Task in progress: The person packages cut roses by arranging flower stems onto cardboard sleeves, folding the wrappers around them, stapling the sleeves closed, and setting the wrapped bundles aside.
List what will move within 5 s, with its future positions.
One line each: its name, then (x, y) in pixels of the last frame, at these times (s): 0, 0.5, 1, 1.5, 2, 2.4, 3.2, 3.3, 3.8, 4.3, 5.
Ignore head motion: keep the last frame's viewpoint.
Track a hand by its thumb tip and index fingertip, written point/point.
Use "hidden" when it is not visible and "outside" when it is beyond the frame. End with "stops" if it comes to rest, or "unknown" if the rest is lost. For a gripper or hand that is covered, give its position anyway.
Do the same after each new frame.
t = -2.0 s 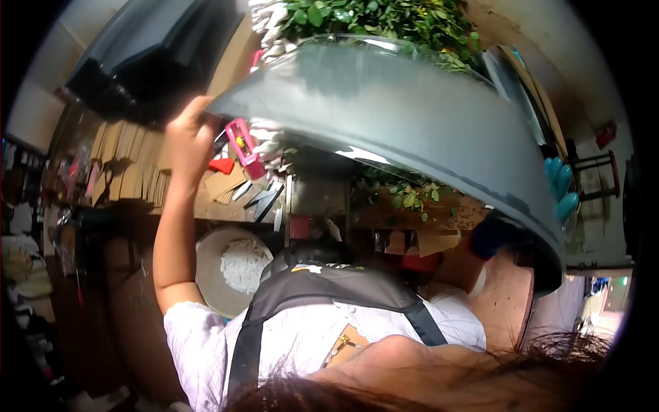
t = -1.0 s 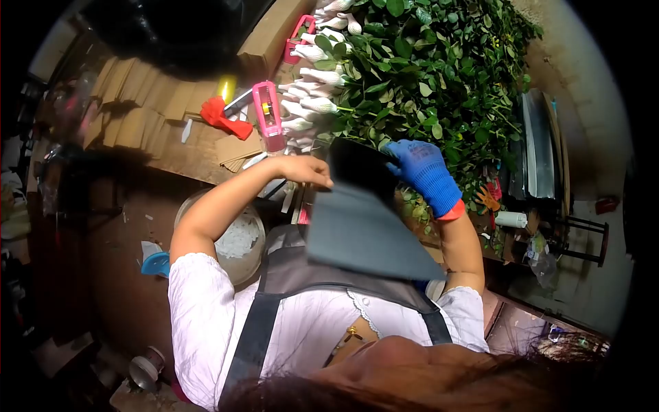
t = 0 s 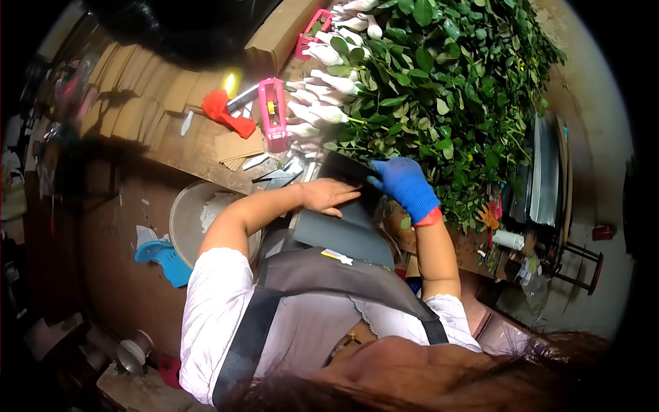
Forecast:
dark corrugated wrapper sheet: (345, 211) (341, 206) (334, 203) hidden hidden hidden (348, 194) (348, 195) (363, 203) stops
brown cardboard square: (240, 145) (240, 145) (240, 145) (240, 145) (240, 145) (228, 155) (324, 190) (332, 192) (326, 192) (338, 194) (346, 197)
left hand: (341, 218)/(359, 194) (329, 207)/(341, 177) (330, 206)/(340, 177) unknown
right hand: (371, 179)/(377, 170) (366, 173)/(366, 153) (353, 173)/(360, 149) (237, 175)/(229, 159) (263, 158)/(251, 143) (242, 155)/(236, 146) (331, 195)/(328, 190) (339, 197)/(341, 199) (334, 195)/(344, 197) (426, 152)/(430, 139) (387, 229)/(385, 224)

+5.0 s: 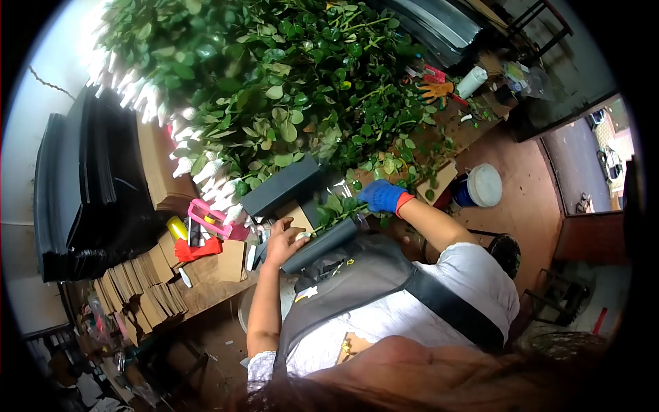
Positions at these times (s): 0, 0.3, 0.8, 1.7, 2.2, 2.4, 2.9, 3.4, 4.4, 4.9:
leafy rose with netted bud: (348, 211) (360, 204) (360, 204) (360, 204) (360, 204) hidden hidden hidden hidden hidden
leafy rose with netted bud: hidden hidden hidden (306, 122) (287, 143) (340, 193) (354, 198) hidden hidden hidden
leafy rose with netted bud: hidden hidden hidden hidden hidden hidden hidden (330, 200) (351, 198) hidden
left hand: (306, 241)/(302, 229) (305, 241)/(303, 233) (306, 241)/(304, 233) (306, 241)/(303, 233) (307, 242)/(302, 234) (304, 243)/(295, 223) (305, 237)/(300, 226) (301, 230)/(293, 215) (297, 220)/(293, 211) (298, 220)/(294, 215)
right hand: (364, 200)/(360, 197) (330, 136)/(323, 129) (318, 144)/(316, 137) (362, 104)/(352, 88) (353, 119)/(335, 109) (382, 179)/(372, 173) (341, 150)/(330, 138) (352, 185)/(333, 186) (341, 157)/(337, 150) (350, 86)/(340, 76)

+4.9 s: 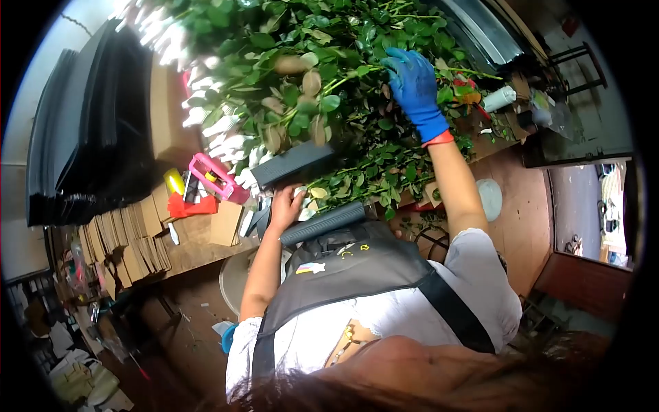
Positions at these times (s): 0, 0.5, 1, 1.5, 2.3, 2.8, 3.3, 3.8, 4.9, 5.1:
rose with brownish leaves: (321, 87) (303, 82) (319, 131) (320, 91) (299, 71) (309, 77) (309, 71) (322, 87) hidden hidden
leafy rose with netted bud: hidden hidden hidden hidden hidden hidden hidden hidden (312, 99) (321, 162)
right hand: (393, 71)/(387, 59) (383, 87)/(379, 76) (365, 118)/(353, 98) (387, 70)/(369, 53) (370, 45)/(353, 26) (365, 46)/(347, 30) (377, 44)/(364, 30) (387, 68)/(376, 54) (366, 60)/(349, 43) (385, 136)/(365, 121)

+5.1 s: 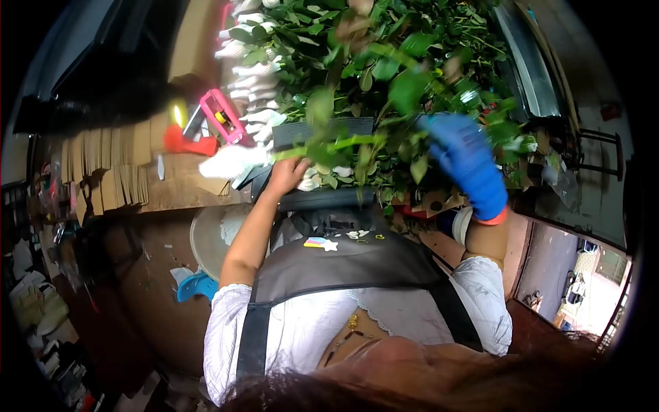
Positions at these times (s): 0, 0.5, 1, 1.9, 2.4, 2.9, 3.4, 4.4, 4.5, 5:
leafy rose with netted bud: (360, 141) (369, 158) hidden hidden hidden hidden hidden hidden hidden hidden
leafy rose with netted bud: hidden hidden hidden hidden hidden hidden (411, 50) (387, 82) (383, 144) (362, 159)
white bud net sleeve: hidden hidden hidden hidden hidden hidden hidden (250, 68) (274, 186) (301, 161)
left hand: (307, 164)/(305, 161) (309, 162)/(297, 143) (307, 162)/(305, 152) (309, 161)/(306, 150) (309, 163)/(306, 152) (310, 162)/(306, 148) (308, 163)/(305, 151) (308, 162)/(304, 147) stops
right hand: (432, 140)/(421, 120) (405, 150)/(404, 149) (392, 162)/(394, 142) (417, 161)/(415, 148) (405, 152)/(404, 145) (405, 121)/(401, 96) (475, 71)/(462, 42) (452, 118)/(455, 104) (429, 144)/(426, 128) (328, 167)/(331, 150)

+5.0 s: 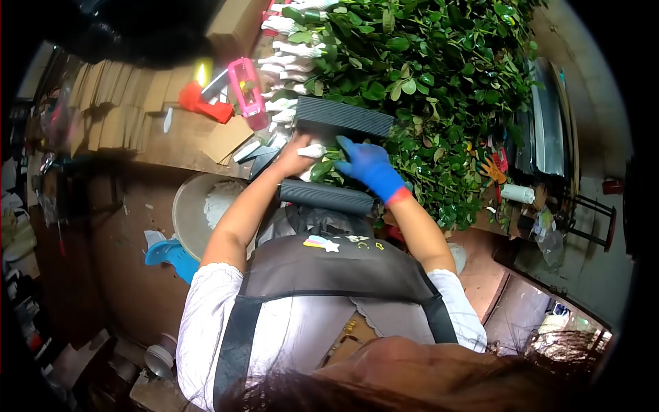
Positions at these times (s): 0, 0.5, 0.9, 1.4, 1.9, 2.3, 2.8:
white bud net sleeve: (311, 151) (316, 140) (289, 144) (293, 139) hidden hidden hidden
white bud net sleeve: hidden (309, 151) (309, 151) (309, 151) (301, 152) (282, 154) (255, 154)
left hand: (320, 157)/(317, 136) (315, 142)/(305, 142) (295, 142)/(286, 145) (300, 137)/(300, 142) (306, 156)/(296, 154) (292, 159)/(281, 160) (269, 154)/(268, 159)
right hand: (337, 163)/(344, 148) (332, 148)/(340, 145) (332, 149)/(337, 144) (333, 149)/(337, 137) (327, 156)/(339, 152) (327, 168)/(337, 155) (330, 162)/(339, 148)

